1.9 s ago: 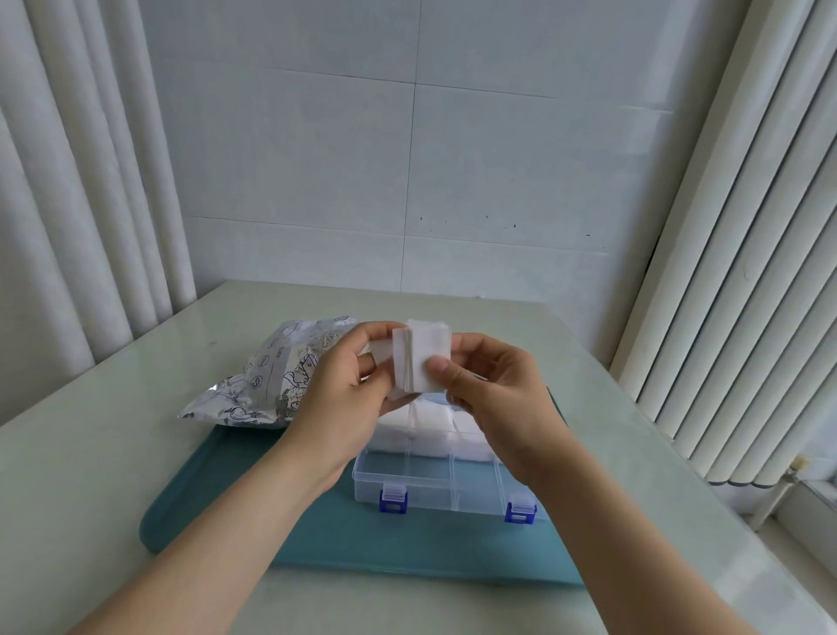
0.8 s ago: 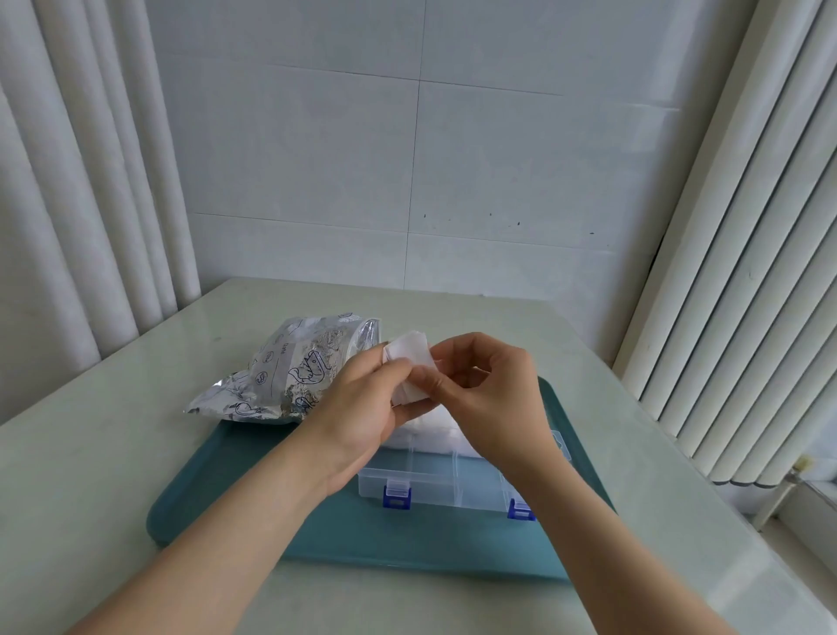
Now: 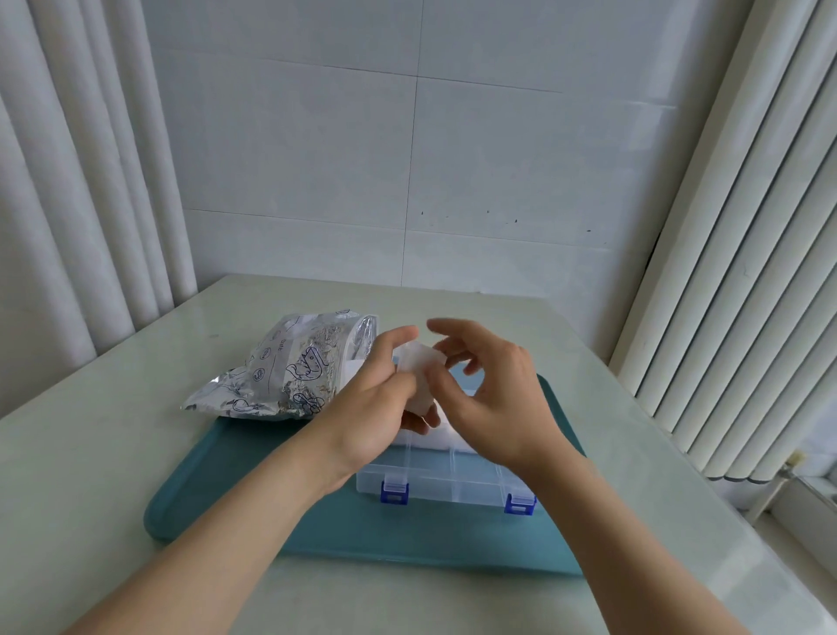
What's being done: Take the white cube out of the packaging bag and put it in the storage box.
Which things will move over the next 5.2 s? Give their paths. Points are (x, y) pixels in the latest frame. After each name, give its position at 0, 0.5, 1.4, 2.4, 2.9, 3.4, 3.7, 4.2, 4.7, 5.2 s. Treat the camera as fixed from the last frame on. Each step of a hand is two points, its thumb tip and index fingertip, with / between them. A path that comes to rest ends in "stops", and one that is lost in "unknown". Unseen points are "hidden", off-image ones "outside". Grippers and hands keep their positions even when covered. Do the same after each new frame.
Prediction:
silver foil packaging bag: (297, 368) (297, 368) (297, 368) (297, 368) (283, 361) (285, 364) (285, 363) (285, 357) (290, 352) (294, 358)
small stack of white square pads: (417, 372) (470, 401) (467, 418) hidden hidden hidden hidden hidden hidden hidden
bunch of white square pads: hidden hidden hidden hidden hidden hidden (359, 343) (368, 333) (392, 323) (397, 308)
left hand: (402, 379)/(419, 328) (432, 412)/(444, 415) (438, 420)/(450, 420) (312, 339)/(314, 314) (300, 332)/(293, 318) (307, 334)/(293, 318) (319, 332)/(300, 319) (350, 352)/(303, 314) (338, 350)/(308, 319) (369, 313)/(346, 291)
right hand: (431, 366)/(427, 329) (489, 381)/(481, 369) (478, 389)/(472, 399) (442, 386)/(412, 373) (354, 368)/(355, 344) (352, 386)/(349, 384) (360, 354)/(381, 357) (357, 354)/(345, 349) (413, 335)/(396, 303) (400, 318)/(410, 289)

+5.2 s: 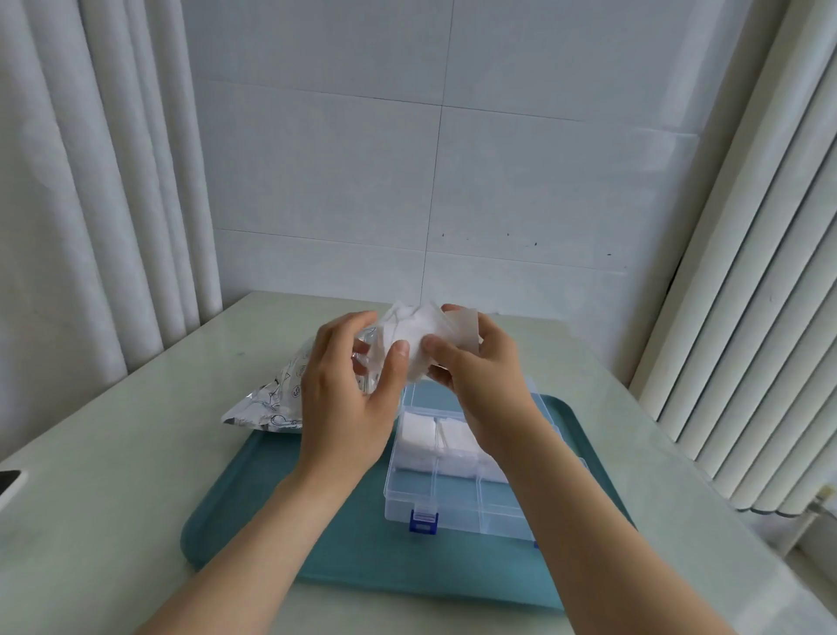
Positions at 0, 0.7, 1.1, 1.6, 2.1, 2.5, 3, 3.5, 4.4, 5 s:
bunch of white square pads: (426, 336) (434, 381) (439, 389) (438, 392) (440, 393) (441, 393) (452, 408) (450, 400) (445, 383) (442, 377)
left hand: (401, 342)/(378, 319) (423, 379)/(435, 380) (432, 387)/(441, 378) (433, 413)/(440, 378) (430, 419)/(459, 386) (434, 419)/(455, 386) (444, 431)/(468, 381) (446, 429)/(464, 381) (441, 398)/(462, 364) (428, 377)/(437, 364)
right hand: (429, 346)/(439, 317) (494, 370)/(479, 375) (472, 375)/(467, 372) (456, 394)/(459, 381) (452, 400)/(455, 377) (462, 391)/(465, 393) (457, 409)/(464, 384) (468, 395)/(465, 388) (450, 391)/(468, 367) (493, 365)/(501, 351)

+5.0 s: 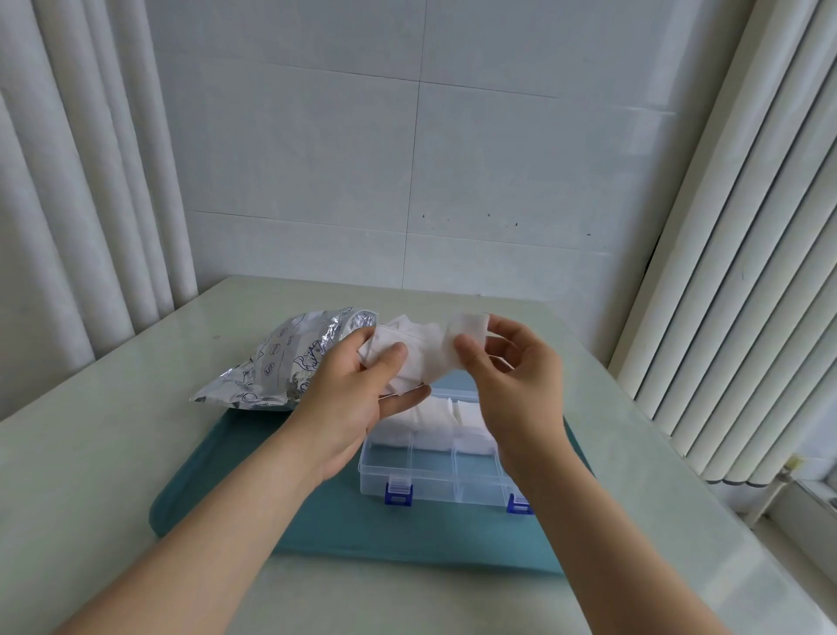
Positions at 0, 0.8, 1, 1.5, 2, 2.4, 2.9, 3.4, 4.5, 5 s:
bunch of white square pads: (415, 352) (414, 351) (413, 351) (395, 348) (418, 371) (419, 374) (408, 358) (418, 356) (429, 350) (431, 356)
left hand: (400, 352)/(410, 339) (405, 363)/(416, 334) (403, 362)/(416, 334) (383, 377)/(403, 335) (402, 401)/(439, 356) (407, 394)/(439, 359) (403, 382)/(419, 341) (410, 383)/(426, 342) (398, 357)/(425, 367) (407, 348)/(426, 354)
right hand: (464, 338)/(472, 325) (440, 358)/(462, 330) (433, 362)/(447, 340) (457, 345)/(452, 345) (424, 384)/(427, 348) (423, 373)/(434, 359) (478, 348)/(477, 339) (439, 360)/(452, 343) (450, 355)/(445, 360) (452, 351)/(443, 345)

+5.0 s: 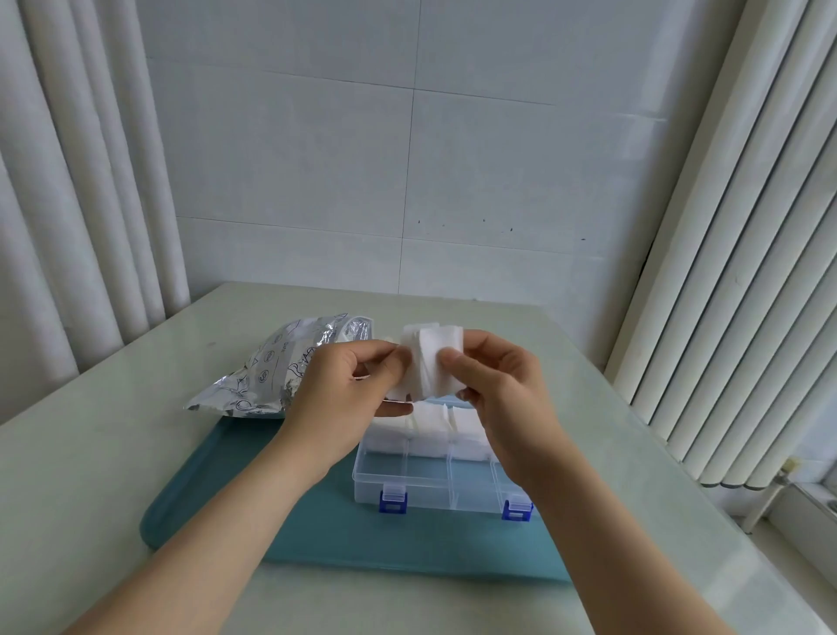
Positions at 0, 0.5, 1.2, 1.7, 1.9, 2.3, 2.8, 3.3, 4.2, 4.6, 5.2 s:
bunch of white square pads: (425, 361) (422, 365) (419, 371) (397, 351) (399, 351) (398, 356) (405, 348) (407, 359) (390, 369) (398, 373) (412, 379)
left hand: (401, 353)/(420, 359) (400, 355)/(430, 357) (392, 357)/(419, 373) (387, 343)/(400, 359) (390, 344)/(407, 350) (385, 343)/(402, 351) (382, 344)/(402, 347) (400, 353)/(417, 357) (388, 395)/(411, 361) (397, 401)/(420, 369) (393, 396)/(424, 330)
right hand: (446, 356)/(437, 351) (439, 359)/(438, 347) (441, 367)/(433, 356) (434, 375)/(437, 344) (421, 374)/(429, 349) (417, 388)/(419, 369) (443, 364)/(436, 346) (430, 378)/(435, 364) (448, 399)/(428, 395) (440, 407)/(425, 406) (427, 403)/(443, 438)

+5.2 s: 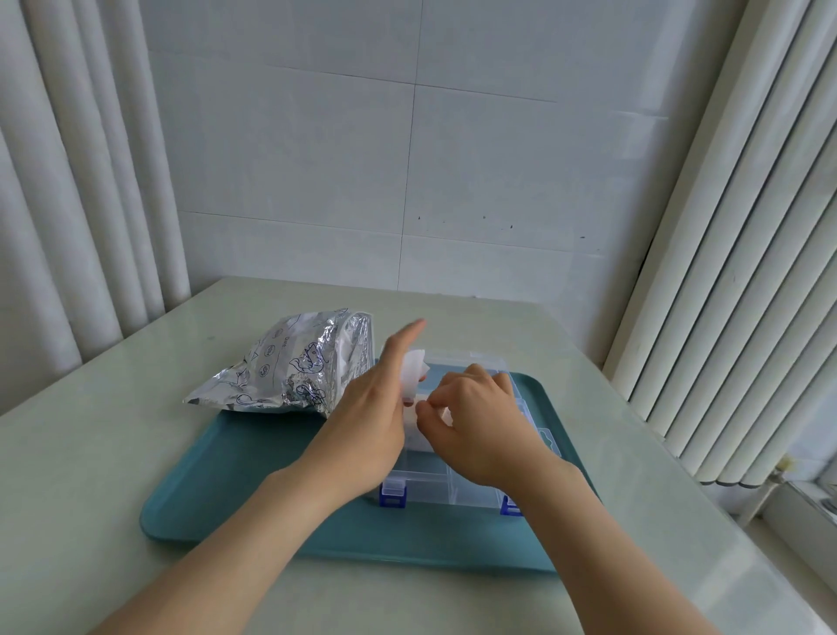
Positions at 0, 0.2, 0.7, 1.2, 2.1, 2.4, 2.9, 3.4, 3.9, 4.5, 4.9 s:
bunch of white square pads: (412, 373) (406, 367) (414, 388) (398, 383) (408, 373) (407, 377) (413, 373) (421, 386) (428, 382) (423, 387) (426, 373)
left hand: (393, 390)/(425, 325) (398, 370)/(398, 346) (408, 362)/(436, 371) (388, 342)/(432, 369) (390, 346)/(420, 362) (393, 353)/(423, 362) (404, 362)/(426, 353) (406, 370)/(417, 375) (407, 366)/(420, 369) (405, 369)/(412, 363) (401, 367)/(410, 354)
right hand: (427, 398)/(443, 433) (428, 391)/(431, 353) (407, 419)/(413, 366) (416, 372)/(420, 344) (419, 372)/(426, 333) (381, 402)/(423, 365) (383, 398)/(422, 369) (405, 389)/(412, 377) (394, 408)/(417, 366) (397, 419)/(415, 366) (392, 401)/(424, 363)

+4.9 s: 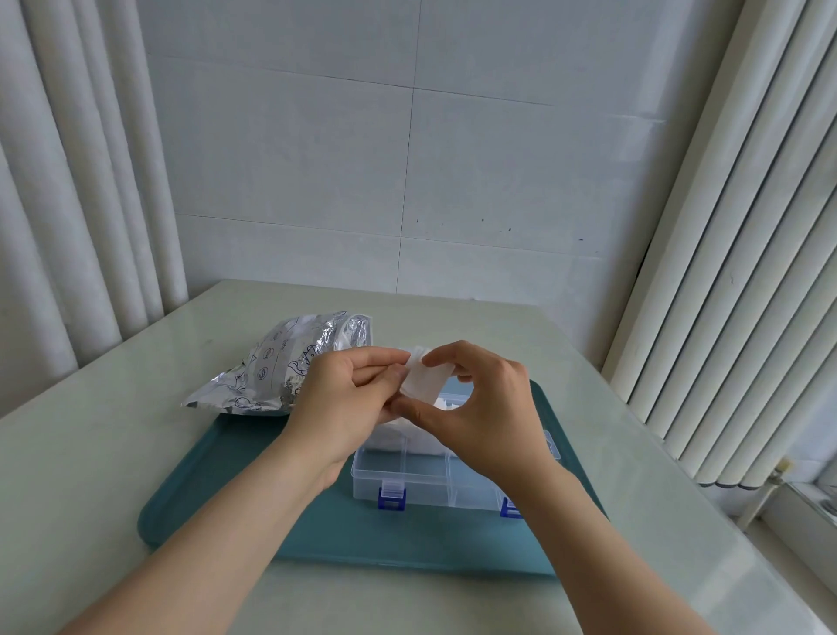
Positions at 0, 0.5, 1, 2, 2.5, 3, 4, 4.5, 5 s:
bunch of white square pads: (425, 376) (425, 378) (417, 365) (472, 373) (464, 416) hidden hidden hidden hidden
left hand: (399, 370)/(409, 357) (409, 378)/(422, 370) (398, 363)/(409, 353) (408, 380)/(424, 378) (425, 419)/(438, 420) (359, 359)/(371, 345) (273, 348)/(296, 372) (346, 368)/(302, 315) (353, 376)/(324, 326)
right hand: (391, 404)/(423, 366) (399, 412)/(421, 370) (441, 368)/(439, 342) (476, 367)/(485, 357) (476, 413)/(464, 420) (457, 399)/(435, 399) (338, 368)/(335, 345) (360, 357)/(348, 345) (353, 356)/(345, 356)

